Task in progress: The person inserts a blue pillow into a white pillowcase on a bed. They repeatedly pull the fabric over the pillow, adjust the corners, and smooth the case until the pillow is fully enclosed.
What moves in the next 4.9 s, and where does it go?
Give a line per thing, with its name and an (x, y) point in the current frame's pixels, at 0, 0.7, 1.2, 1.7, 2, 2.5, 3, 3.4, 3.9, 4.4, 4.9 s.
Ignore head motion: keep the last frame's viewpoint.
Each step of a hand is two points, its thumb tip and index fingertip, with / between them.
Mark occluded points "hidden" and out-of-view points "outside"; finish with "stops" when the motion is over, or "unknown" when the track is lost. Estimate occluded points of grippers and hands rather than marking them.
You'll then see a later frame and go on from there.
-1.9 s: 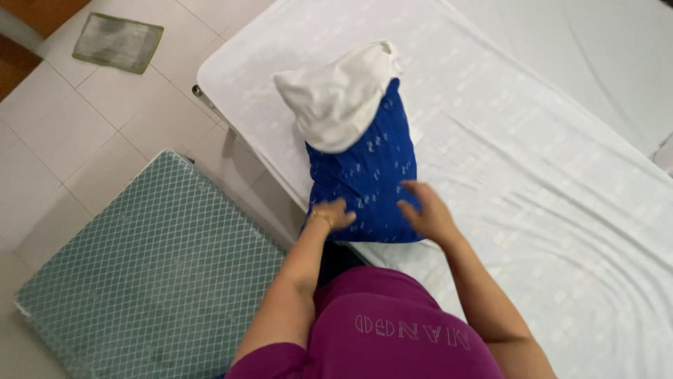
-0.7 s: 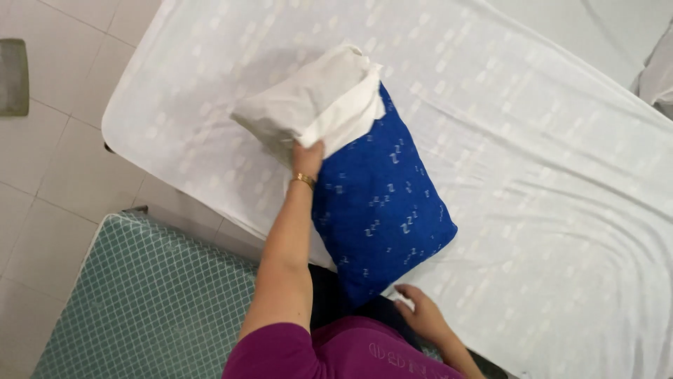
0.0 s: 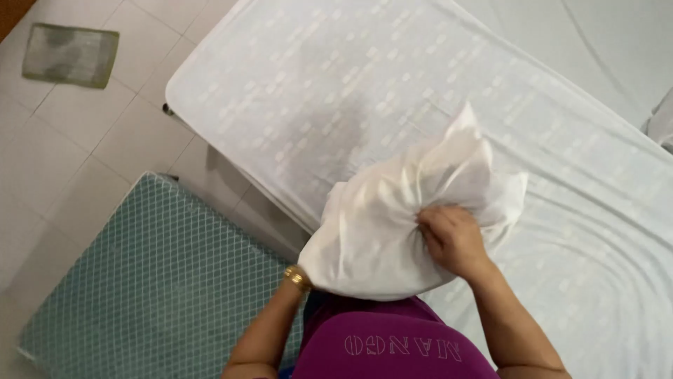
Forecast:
blue patterned pillow: (384, 199) (373, 238) (368, 219) hidden hidden hidden hidden hidden hidden hidden hidden
white pillowcase: (405, 216) (487, 289) (449, 262) (408, 256) (416, 255) (412, 261) (427, 269) (428, 275) (452, 306) (436, 284) (409, 266)
left hand: (336, 240)/(339, 227) (456, 338)/(477, 310) (372, 229)/(375, 235) (305, 202)/(307, 210) (333, 225)/(342, 227) (341, 245)/(339, 228) (419, 295)/(415, 292) outside (387, 340)/(381, 341) (377, 326)/(366, 315) (419, 277)/(403, 275)
right hand: (424, 228)/(420, 220) (458, 290)/(466, 284) (461, 306)/(483, 277) (493, 309)/(487, 302) (486, 317)/(481, 310) (503, 226)/(494, 223) (523, 231)/(515, 225) (531, 244)/(524, 241) (565, 296)/(564, 296) (503, 287)/(504, 285) (498, 290)/(507, 297)

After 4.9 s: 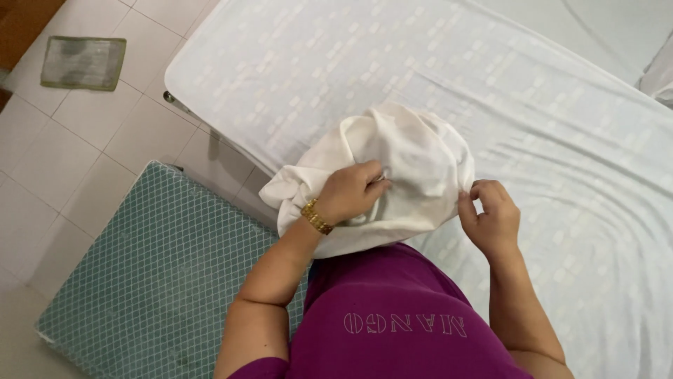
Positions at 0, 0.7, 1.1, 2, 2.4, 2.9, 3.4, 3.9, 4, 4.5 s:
blue patterned pillow: hidden hidden hidden hidden (332, 147) (393, 132) (427, 134) (431, 144) (428, 144) (370, 155)
white pillowcase: (379, 177) (366, 161) (373, 161) (394, 132) (400, 167) (436, 187) (442, 211) (438, 223) (438, 226) (440, 208)
left hand: (388, 185)/(373, 186) (438, 248)/(424, 249) (372, 217)/(368, 215) (362, 229)/(350, 234) (313, 221)/(313, 217) (383, 155)/(377, 155) (395, 156)/(396, 140) (423, 149)/(412, 151) (416, 155)/(407, 153) (405, 171)/(410, 161)
right hand: (464, 192)/(472, 196) (448, 159)/(459, 129) (463, 128)/(458, 130) (429, 138)/(425, 132) (451, 183)/(442, 175) (460, 222)/(469, 217) (474, 258)/(481, 260) (481, 278)/(490, 274) (489, 273)/(497, 268) (556, 173)/(555, 177)

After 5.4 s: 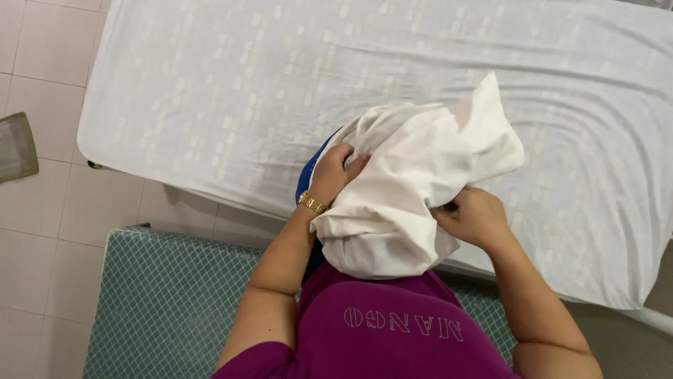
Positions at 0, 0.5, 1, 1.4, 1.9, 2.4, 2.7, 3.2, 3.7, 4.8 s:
blue patterned pillow: (309, 171) (308, 214) (299, 197) (292, 194) (276, 200) (307, 210) (326, 217) (351, 226) (283, 217) hidden
white pillowcase: (410, 179) (401, 161) (391, 151) (378, 139) (361, 143) (354, 140) (349, 147) (335, 132) (335, 141) (375, 141)
left hand: (365, 155)/(350, 158) (316, 160)/(303, 164) (342, 226)/(342, 226) (320, 223)/(306, 225) (346, 231)/(322, 240) (303, 181)/(296, 180) (317, 248)/(313, 245) (322, 220)/(315, 216) (345, 246)/(355, 236) (336, 161)/(330, 155)
right hand: (433, 215)/(441, 204) (467, 185)/(463, 187) (432, 140)/(445, 141) (424, 115)/(425, 125) (403, 112)/(397, 117) (387, 119)/(384, 120) (383, 125)/(381, 130) (364, 156)/(380, 136) (361, 155)/(365, 123) (400, 162)/(398, 156)

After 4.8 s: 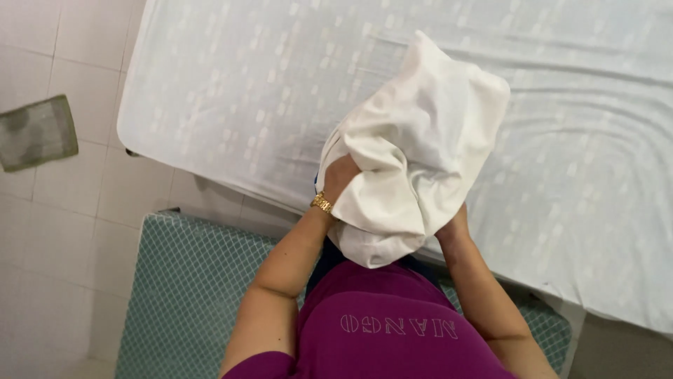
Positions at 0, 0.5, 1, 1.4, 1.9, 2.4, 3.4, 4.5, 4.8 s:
blue patterned pillow: hidden hidden (329, 153) (337, 157) (407, 130) (415, 140) (387, 180) (335, 143) (328, 135)
white pillowcase: (412, 153) (380, 163) (401, 193) (407, 207) (429, 221) (454, 223) (481, 200) (271, 84) (262, 76)
left hand: (370, 170)/(363, 163) (326, 166)/(319, 154) (359, 210)/(357, 208) (373, 231)/(362, 224) (403, 133)/(389, 136) (407, 149)/(400, 143) (415, 215)/(399, 217) (291, 162)/(276, 154) (287, 168)/(276, 162)
right hand: (439, 178)/(436, 170) (442, 189)/(443, 194) (442, 180)/(453, 177) (431, 228)/(455, 210) (476, 258)/(473, 244) (575, 238)/(586, 237) (528, 145)/(522, 153) (447, 201)/(454, 197) (414, 150)/(411, 153)

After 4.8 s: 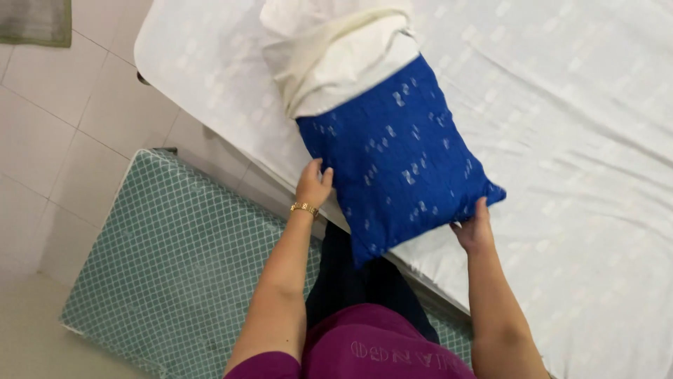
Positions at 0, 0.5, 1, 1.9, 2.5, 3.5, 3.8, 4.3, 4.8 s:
blue patterned pillow: (389, 147) (321, 142) (383, 164) (354, 197) (361, 240) (360, 207) (360, 205) (363, 213) (353, 245)
white pillowcase: (339, 55) (282, 23) (284, 62) (316, 99) (342, 132) (315, 114) (316, 109) (324, 114) (294, 147)
left hand: (332, 170)/(320, 158) (286, 88)/(275, 68) (324, 117)/(332, 120) (333, 170)/(318, 144) (304, 212)/(298, 195) (327, 147)/(323, 150) (302, 123)/(297, 116) (298, 140)/(297, 141) (325, 131)/(312, 140)
right hand: (480, 199)/(468, 195) (339, 263)/(328, 251) (405, 275)/(421, 248) (365, 144)/(359, 137) (389, 204)/(394, 192) (362, 127)/(358, 105) (359, 127)/(356, 105) (390, 127)/(393, 126) (338, 225)/(335, 221)

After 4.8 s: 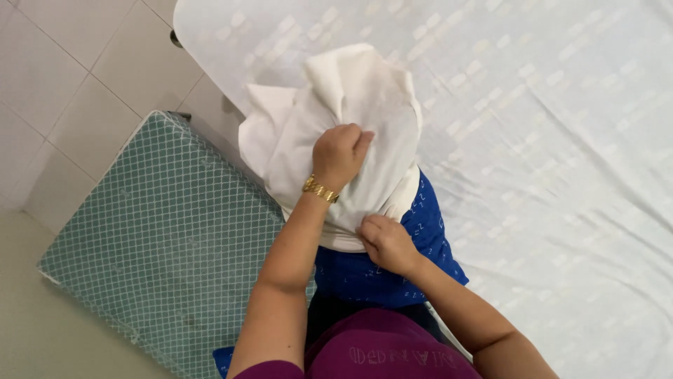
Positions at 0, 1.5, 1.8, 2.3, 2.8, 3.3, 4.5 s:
blue patterned pillow: (379, 263) (379, 242) (386, 213) (378, 231) (385, 257) (374, 283) (379, 253)
white pillowcase: (336, 147) (357, 130) (376, 105) (376, 117) (390, 136) (378, 174) (379, 152)
left hand: (375, 138)/(357, 143) (411, 185)/(411, 183) (390, 166)/(382, 151) (372, 136)/(374, 133) (373, 200)/(369, 200) (339, 157)/(335, 154) (330, 169)/(324, 153)
right hand: (364, 237)/(363, 234) (426, 163)/(435, 150) (449, 132)/(454, 126) (420, 169)/(422, 168) (423, 209)/(423, 203) (396, 256)/(406, 258) (437, 203)/(437, 203)

